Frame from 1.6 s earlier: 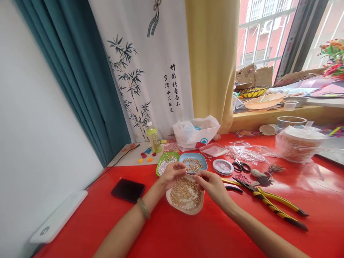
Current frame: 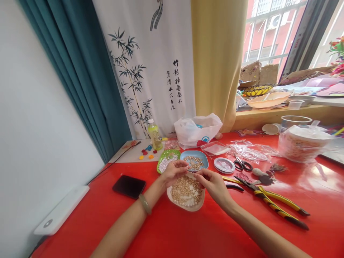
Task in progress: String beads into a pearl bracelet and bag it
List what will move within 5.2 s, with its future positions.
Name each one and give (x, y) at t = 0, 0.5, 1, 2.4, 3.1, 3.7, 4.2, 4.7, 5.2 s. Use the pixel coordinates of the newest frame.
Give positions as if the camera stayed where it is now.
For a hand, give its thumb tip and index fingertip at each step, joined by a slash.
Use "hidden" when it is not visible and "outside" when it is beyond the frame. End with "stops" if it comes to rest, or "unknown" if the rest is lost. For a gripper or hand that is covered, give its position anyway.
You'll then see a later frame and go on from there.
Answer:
left hand: (188, 169)/(187, 165) (188, 170)/(186, 166) (188, 170)/(186, 166) (192, 171)/(191, 169) (192, 171)/(190, 169) (190, 169)/(190, 168) (193, 172)/(192, 169) stops

